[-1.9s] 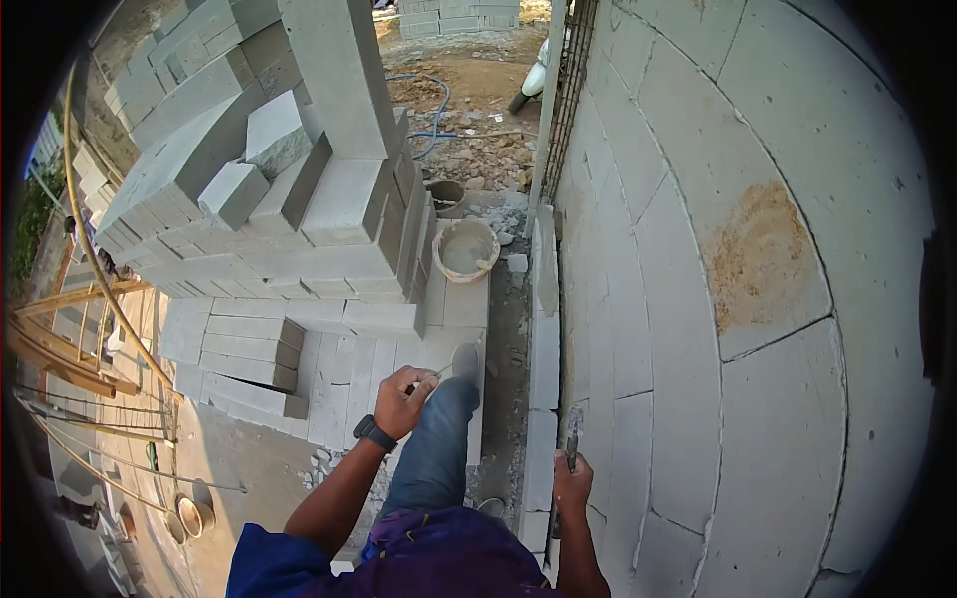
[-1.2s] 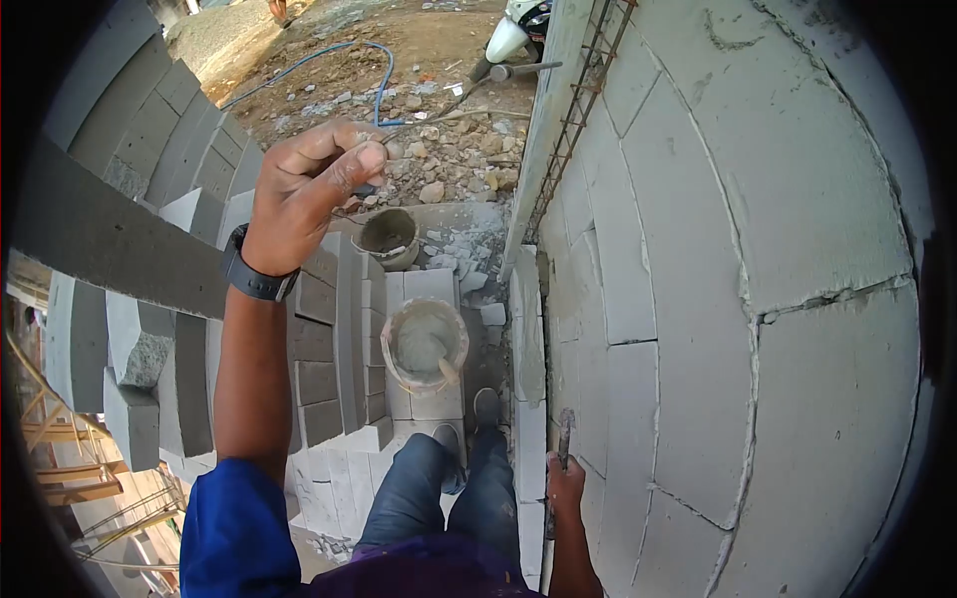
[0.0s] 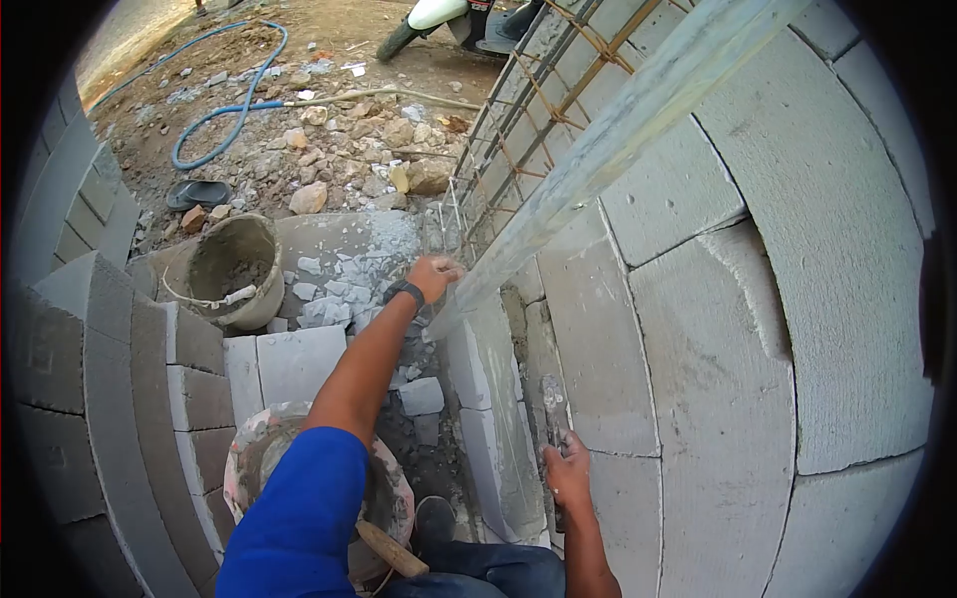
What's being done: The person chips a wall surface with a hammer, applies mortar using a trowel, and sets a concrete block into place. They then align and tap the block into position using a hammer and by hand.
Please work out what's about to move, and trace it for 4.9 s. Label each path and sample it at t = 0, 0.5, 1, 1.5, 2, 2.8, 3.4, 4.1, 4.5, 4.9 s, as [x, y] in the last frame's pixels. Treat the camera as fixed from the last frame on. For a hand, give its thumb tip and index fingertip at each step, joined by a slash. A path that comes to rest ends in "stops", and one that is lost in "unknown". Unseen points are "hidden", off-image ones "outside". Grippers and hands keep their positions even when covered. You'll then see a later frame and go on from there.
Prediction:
mortar-stained metal hammer: [556, 422] [537, 404] [525, 324] [517, 317] [513, 300] [517, 298] [518, 302] [519, 300] [519, 316] [518, 319]
right hand: [545, 448]/[546, 435] [538, 429]/[539, 420] [524, 346]/[531, 334] [515, 331]/[523, 323] [513, 319]/[520, 309] [517, 314]/[521, 306] [517, 319]/[522, 311] [522, 317]/[523, 308] [522, 333]/[525, 325] [520, 334]/[523, 326]

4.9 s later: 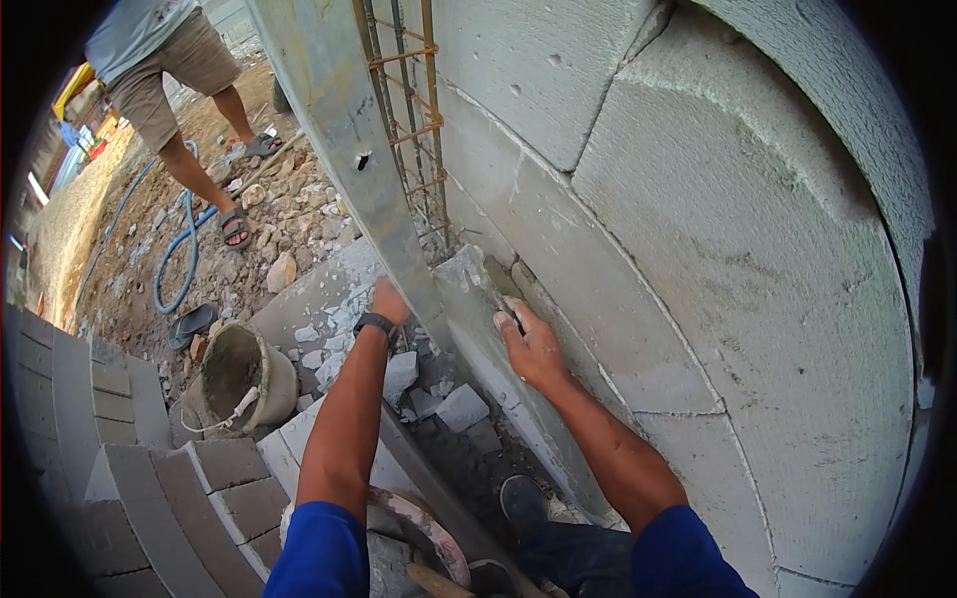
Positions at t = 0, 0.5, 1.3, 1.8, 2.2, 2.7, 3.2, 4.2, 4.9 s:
left hand: [422, 278]/[422, 279] [428, 282]/[425, 279] [428, 280]/[427, 277] [427, 278]/[428, 277] [424, 274]/[426, 276] [425, 276]/[426, 275] [433, 279]/[431, 276] [401, 292]/[402, 301] [418, 282]/[411, 288]

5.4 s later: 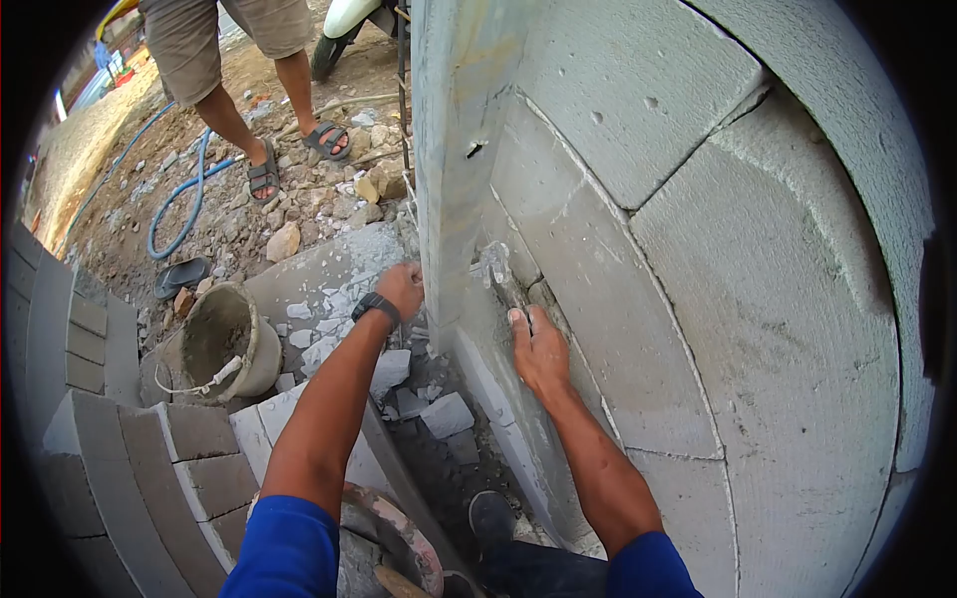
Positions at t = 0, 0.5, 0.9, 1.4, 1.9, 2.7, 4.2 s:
mortar-stained metal hammer: [513, 295] [511, 286] [509, 293] [522, 313] [512, 303] [512, 286] [525, 332]
left hand: [425, 279]/[419, 279] [435, 280]/[425, 279] [433, 281]/[422, 281] [434, 278]/[425, 277] [427, 247]/[419, 241] [439, 267]/[412, 270] [425, 290]/[424, 285]
right hand: [517, 315]/[527, 314] [517, 308]/[527, 312] [513, 319]/[521, 325] [525, 331]/[537, 336] [516, 328]/[528, 333] [519, 310]/[529, 323] [530, 354]/[548, 365]

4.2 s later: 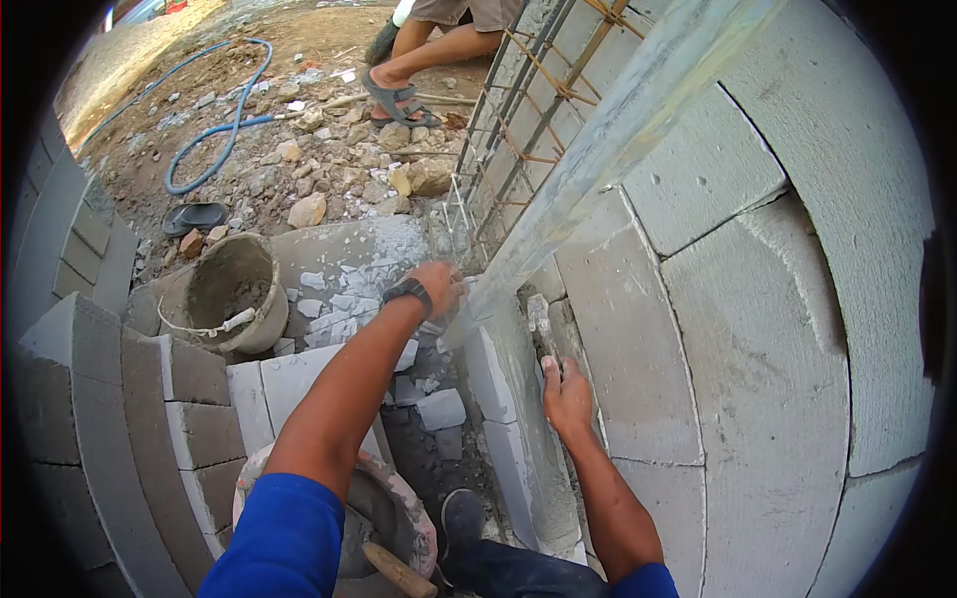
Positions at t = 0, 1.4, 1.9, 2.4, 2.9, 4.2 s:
mortar-stained metal hammer: [546, 341] [539, 310] [539, 308] [537, 303] [536, 292] [538, 293]
right hand: [548, 360]/[558, 374] [538, 328]/[545, 336] [540, 327]/[544, 338] [537, 321]/[541, 334] [538, 314]/[542, 330] [537, 308]/[539, 323]

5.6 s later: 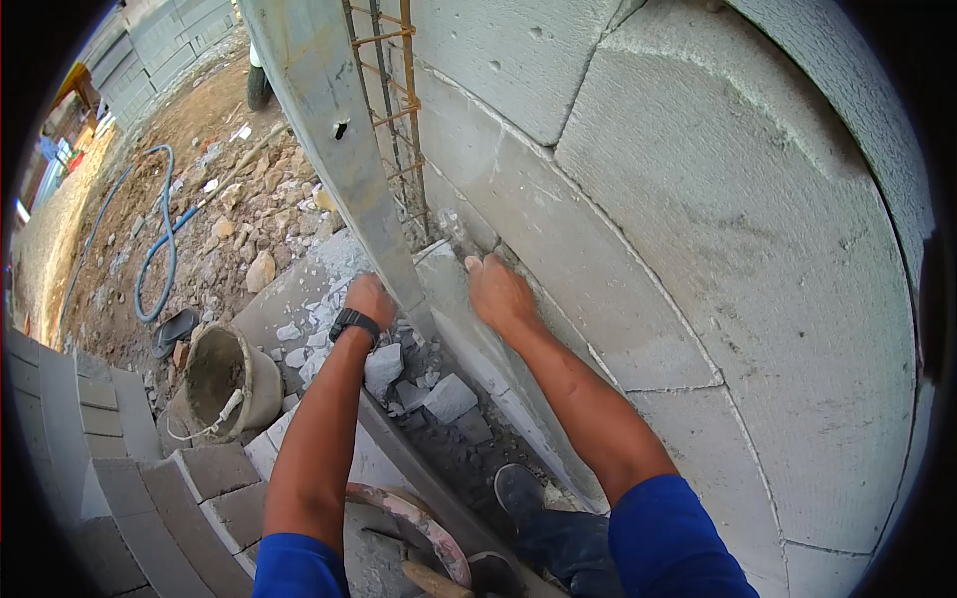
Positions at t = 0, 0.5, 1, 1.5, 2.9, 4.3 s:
mortar-stained metal hammer: [467, 250] [446, 255] [461, 247] [452, 252] [557, 347] [482, 449]
right hand: [465, 264]/[482, 275] [457, 276]/[476, 284] [463, 259]/[480, 268] [466, 270]/[485, 281] [564, 370]/[572, 382] [470, 485]/[488, 479]

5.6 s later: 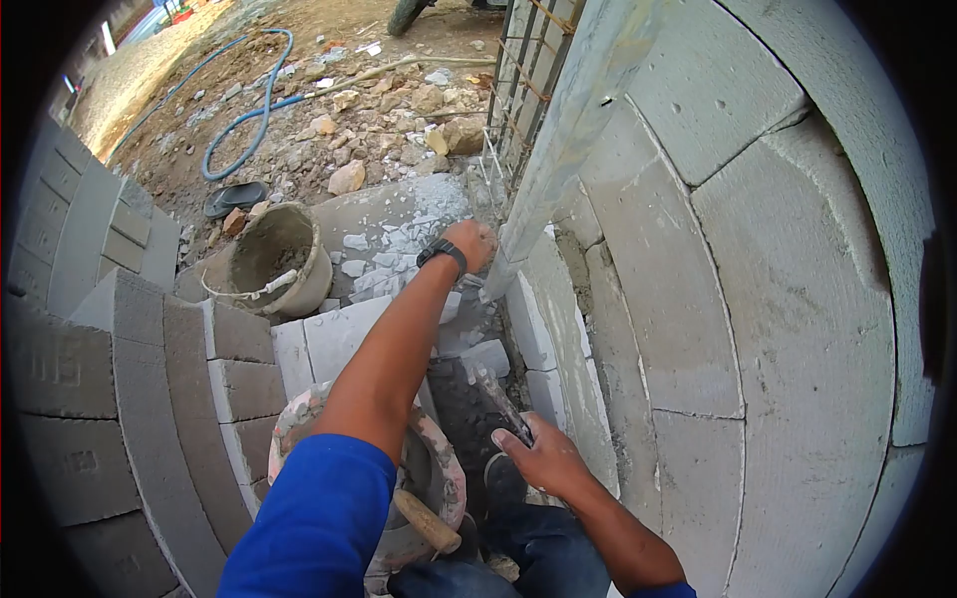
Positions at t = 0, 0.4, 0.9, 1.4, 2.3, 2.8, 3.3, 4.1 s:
mortar-stained metal hammer: [505, 410] [464, 360] [371, 346] stops
wooden-handled trowel: [399, 496] [399, 496] [399, 496] [399, 496] [399, 496] [395, 468] [404, 544] [600, 285]
left hand: [488, 242]/[489, 240] [380, 192]/[365, 187] unknown
right hand: [499, 432]/[515, 434] [463, 386]/[466, 376] [456, 434]/[455, 422] unknown

